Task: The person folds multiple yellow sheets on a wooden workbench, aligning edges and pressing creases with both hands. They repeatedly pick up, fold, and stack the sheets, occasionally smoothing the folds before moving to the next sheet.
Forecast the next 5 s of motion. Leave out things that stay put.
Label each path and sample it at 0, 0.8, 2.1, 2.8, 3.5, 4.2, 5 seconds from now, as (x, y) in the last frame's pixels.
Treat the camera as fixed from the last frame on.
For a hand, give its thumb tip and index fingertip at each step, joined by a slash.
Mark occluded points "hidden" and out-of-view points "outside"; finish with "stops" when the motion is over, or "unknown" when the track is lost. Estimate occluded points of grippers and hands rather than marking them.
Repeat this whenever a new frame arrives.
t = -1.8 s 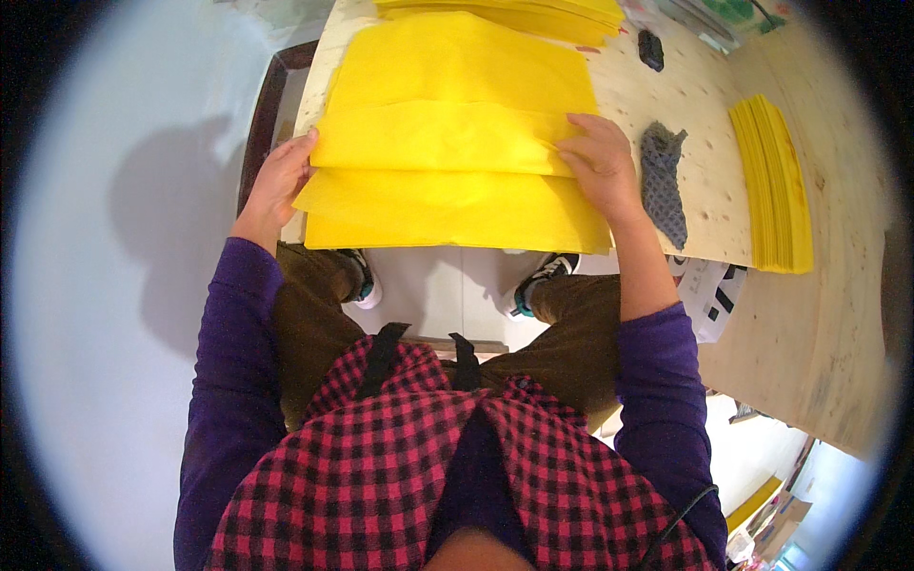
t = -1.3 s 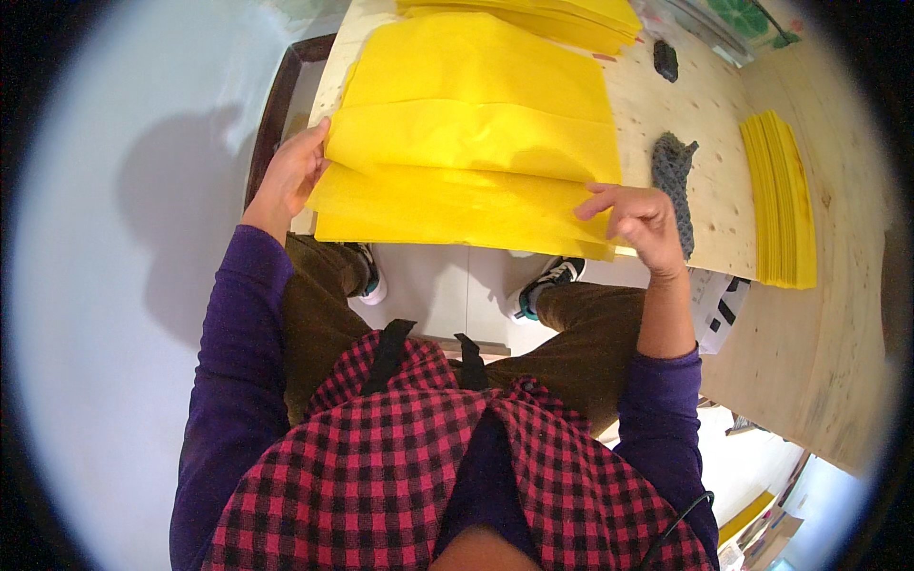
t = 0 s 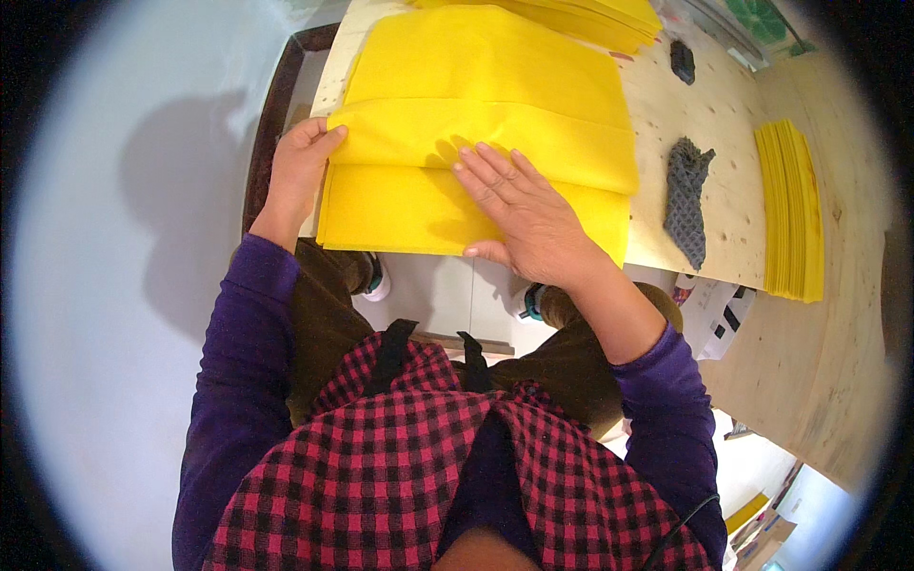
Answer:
left hand: (341, 126)/(349, 127) (348, 122)/(348, 120) (360, 124)/(348, 95) (420, 131)/(427, 93) (433, 128)/(411, 88) (433, 128)/(410, 90) (339, 159)/(351, 158)
right hand: (468, 252)/(464, 167) (471, 208)/(484, 136) (394, 162)/(431, 104) (568, 156)/(609, 128) (571, 156)/(611, 131) (547, 160)/(585, 125) (625, 197)/(608, 195)

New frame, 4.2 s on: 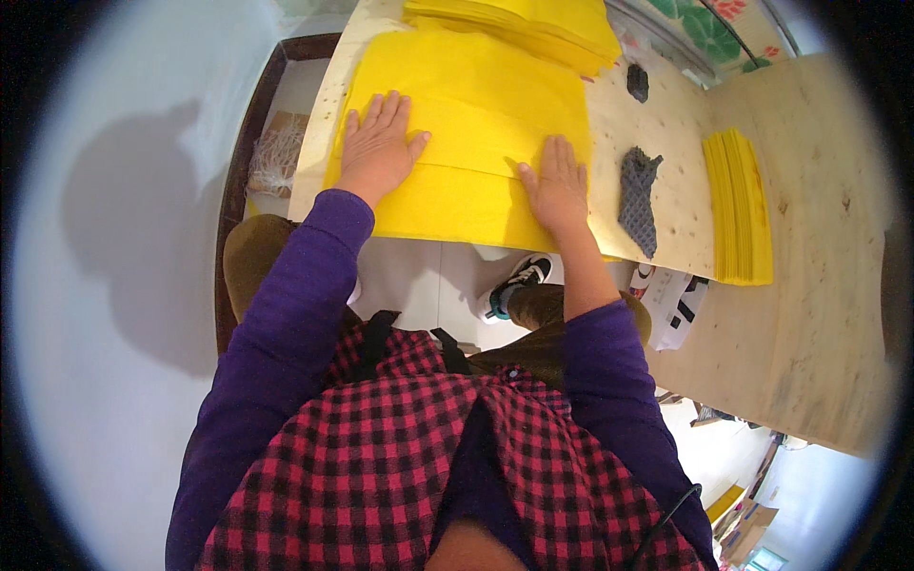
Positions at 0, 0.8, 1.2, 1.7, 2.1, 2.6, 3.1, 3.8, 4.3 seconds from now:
left hand: (420, 133)/(402, 98) (336, 152)/(344, 155) (332, 130)/(339, 132) (348, 91)/(353, 95) (375, 62)/(363, 63) (372, 65)/(373, 60) (369, 66)/(369, 65) (360, 70)/(361, 71) (369, 69)/(369, 71)
right hand: (517, 165)/(550, 136) (585, 196)/(569, 196) (590, 174)/(580, 179) (597, 156)/(584, 157) (588, 119)/(581, 120) (584, 113)/(584, 105) (587, 111)/(589, 110) (585, 113)/(582, 110) (581, 113)/(580, 110)

